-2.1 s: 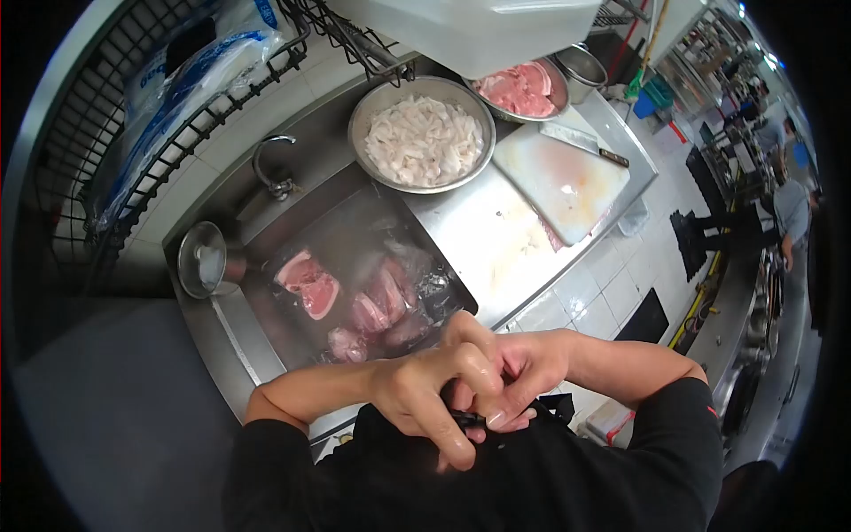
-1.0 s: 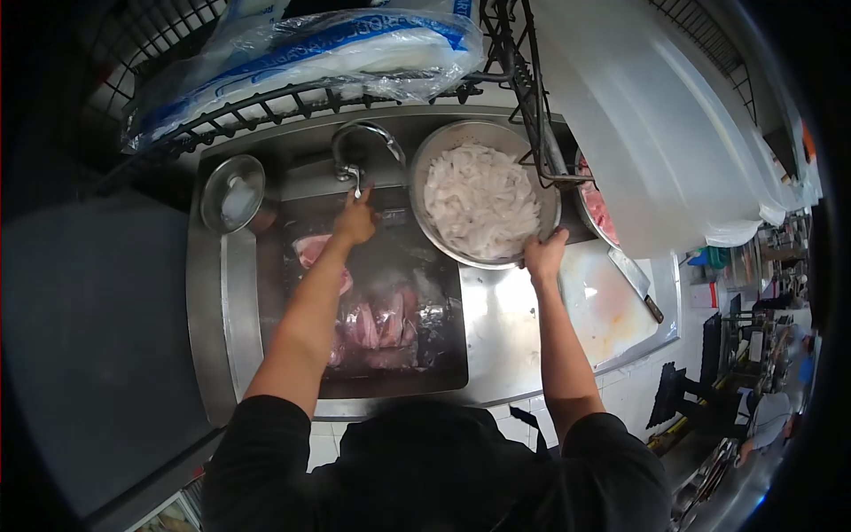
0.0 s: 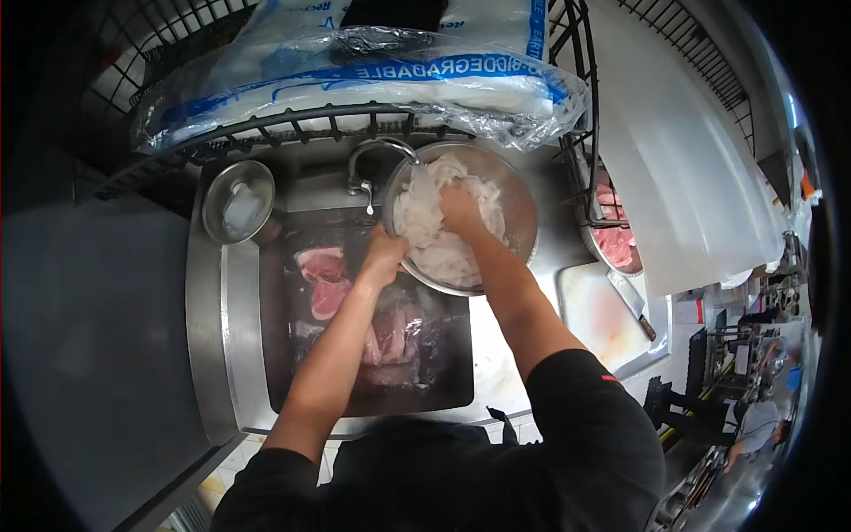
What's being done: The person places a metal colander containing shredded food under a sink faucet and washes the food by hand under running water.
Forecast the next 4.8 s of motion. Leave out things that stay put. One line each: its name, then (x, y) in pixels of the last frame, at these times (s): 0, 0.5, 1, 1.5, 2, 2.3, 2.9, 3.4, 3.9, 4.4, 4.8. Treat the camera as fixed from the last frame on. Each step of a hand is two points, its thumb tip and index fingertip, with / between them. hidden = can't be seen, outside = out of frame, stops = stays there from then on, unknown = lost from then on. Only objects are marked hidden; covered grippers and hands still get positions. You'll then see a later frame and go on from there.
large round metal colander bowl: (460, 218) (478, 220) (477, 218) (469, 217) stops
pale shredded food strips: (448, 217) (472, 222) (472, 220) (466, 220) (466, 217) (463, 220) (465, 217) (466, 220) (466, 222) (470, 224) (464, 233)
left hand: (408, 240)/(404, 215) (410, 208)/(403, 200) (413, 207)/(403, 210) (406, 203)/(397, 203) (402, 206)/(394, 203) (401, 206)/(393, 205) (404, 207)/(397, 206) (411, 201)/(400, 187) (423, 219)/(406, 211) (427, 225)/(409, 200) (434, 229)/(411, 196)
right hand: (444, 215)/(441, 189) (439, 252)/(435, 193) (446, 206)/(448, 180) (436, 244)/(463, 210) (451, 226)/(453, 193) (444, 237)/(438, 202) (439, 213)/(437, 193) (423, 184)/(445, 169) (431, 193)/(446, 172) (420, 225)/(421, 210) (443, 204)/(444, 172)

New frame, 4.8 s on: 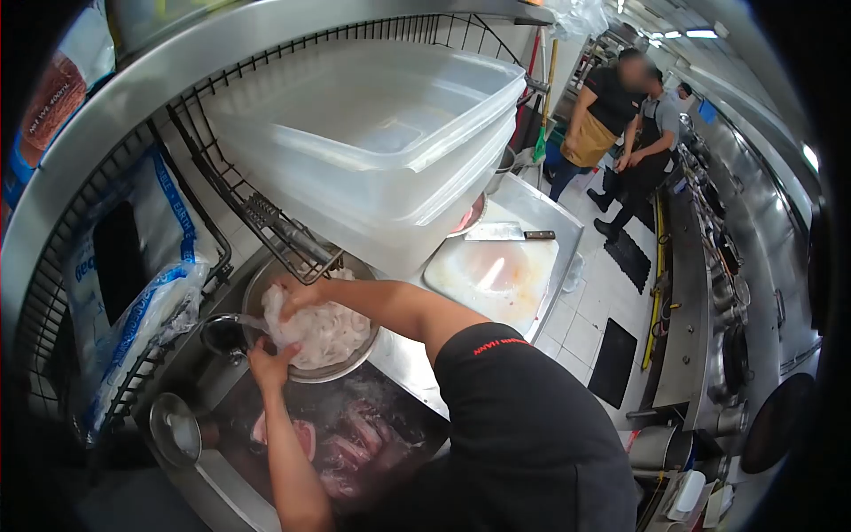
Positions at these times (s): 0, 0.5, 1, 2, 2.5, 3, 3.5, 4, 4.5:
pale shredded food strips: (319, 326) (318, 323) (320, 305) (314, 310) (309, 316) (314, 313) stops
left hand: (295, 344)/(264, 335) (272, 350)/(265, 332) (276, 345)/(265, 331) (273, 358)/(263, 341) (270, 349)/(259, 331) (264, 329)/(265, 325) (267, 324)/(267, 317) (260, 329)/(258, 314) (264, 338)/(248, 336)
right hand: (286, 321)/(272, 296) (306, 343)/(272, 329) (293, 328)/(279, 317) (317, 340)/(294, 311) (306, 345)/(280, 323) (298, 335)/(271, 309) (298, 342)/(274, 307) (296, 326)/(290, 290) (276, 337)/(289, 305)

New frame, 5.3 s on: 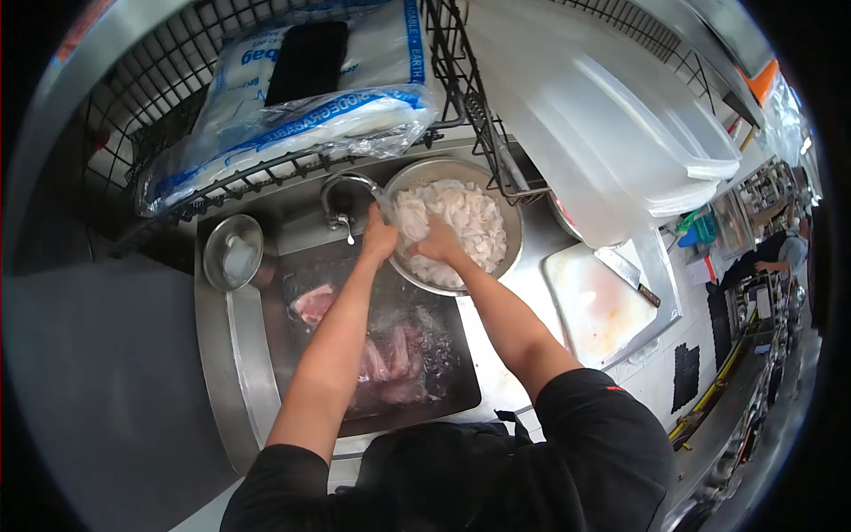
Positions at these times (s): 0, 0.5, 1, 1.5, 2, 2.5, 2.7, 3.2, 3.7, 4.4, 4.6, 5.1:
large round metal colander bowl: (449, 226) (490, 239) (490, 239) (490, 239) (493, 232) (451, 227) (434, 226) (436, 226) stops
pale shredded food strips: (449, 230) (490, 241) (481, 266) (493, 262) (493, 235) (453, 233) (438, 231) stops
left hand: (396, 221)/(377, 199) (458, 241)/(480, 216) (482, 224)/(473, 213) (464, 199)/(470, 207) (450, 227)/(441, 220) (390, 229)/(392, 227) (373, 226)/(373, 232) (390, 223)/(377, 221) (385, 227)/(376, 223) (398, 227)/(376, 210) (404, 224)/(385, 217) (390, 227)/(375, 213)
right hand: (411, 246)/(430, 213) (481, 256)/(483, 223) (483, 236)/(498, 208) (486, 230)/(488, 205) (444, 245)/(449, 221) (398, 224)/(406, 216) (378, 213)/(384, 218) (391, 198)/(388, 206) (387, 214)/(403, 211) (390, 210)/(405, 205) (394, 207)/(402, 199) (377, 199)/(389, 187)

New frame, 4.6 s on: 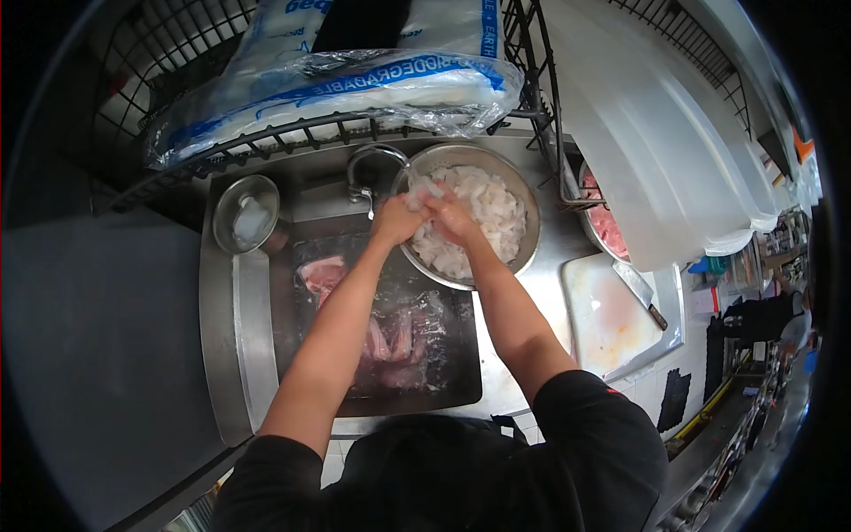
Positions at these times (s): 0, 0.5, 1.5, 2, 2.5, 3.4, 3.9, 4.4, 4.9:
left hand: (433, 208)/(413, 196) (416, 208)/(402, 191) (418, 217)/(403, 200) (419, 215)/(404, 197) (419, 214)/(405, 199) (420, 222)/(410, 191) (410, 211)/(414, 198) (408, 208)/(408, 196) (414, 198)/(413, 192)
right hand: (424, 188)/(432, 180) (406, 177)/(420, 166) (417, 193)/(421, 188) (415, 193)/(431, 186) (424, 186)/(434, 172) (420, 206)/(418, 196) (438, 190)/(443, 181) (412, 215)/(410, 204) (421, 195)/(419, 193)

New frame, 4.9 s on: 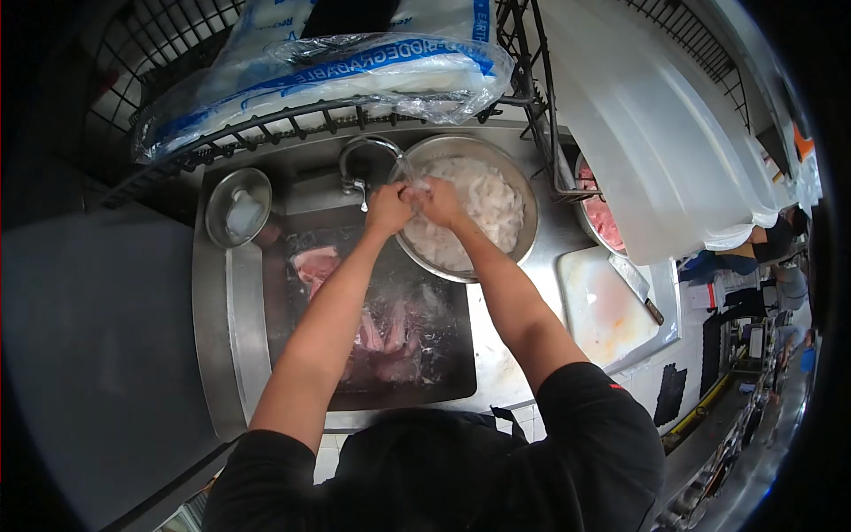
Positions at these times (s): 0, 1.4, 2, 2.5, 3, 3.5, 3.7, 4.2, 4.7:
left hand: (408, 190)/(407, 184) (403, 195)/(400, 187) (406, 199)/(402, 195) (405, 201)/(404, 187) (408, 203)/(405, 188) (427, 188)/(407, 186) (429, 186)/(413, 187) (419, 184)/(402, 184) (421, 184)/(403, 187)
right hand: (415, 186)/(413, 185) (407, 195)/(403, 187) (426, 172)/(427, 168) (455, 207)/(452, 188) (455, 218)/(453, 194) (438, 218)/(440, 177) (419, 214)/(426, 173) (411, 194)/(427, 182) (426, 203)/(440, 185)

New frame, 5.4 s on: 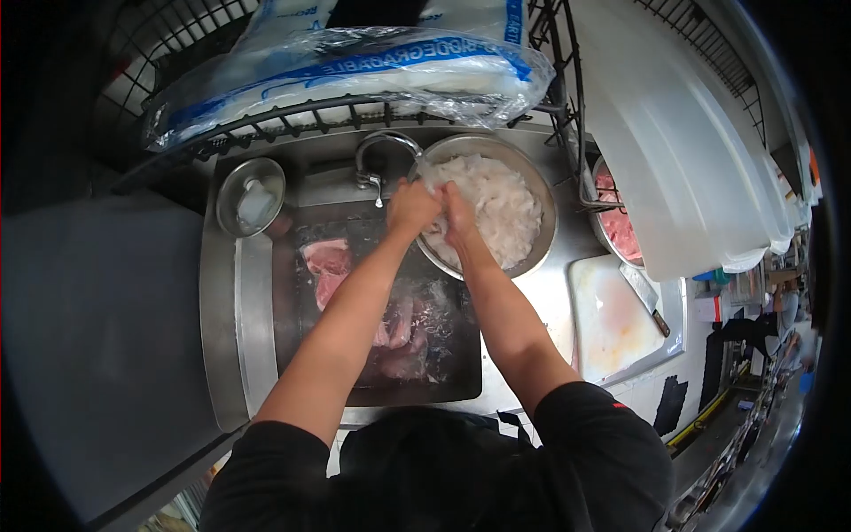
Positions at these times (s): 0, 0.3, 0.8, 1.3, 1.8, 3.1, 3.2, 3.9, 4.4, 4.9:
left hand: (437, 185)/(419, 187) (436, 181)/(419, 185) (433, 186)/(428, 185) (435, 202)/(421, 192) (441, 187)/(431, 190) (434, 192)/(420, 181) (443, 204)/(428, 189) (435, 189)/(420, 191) (423, 193)/(426, 181) (425, 187)/(426, 181)
right hand: (444, 180)/(436, 184) (444, 191)/(440, 193) (474, 190)/(463, 188) (447, 184)/(436, 188) (466, 180)/(458, 187) (438, 217)/(438, 199) (437, 210)/(439, 193) (432, 203)/(437, 194) (452, 214)/(451, 198) (436, 215)/(440, 193)

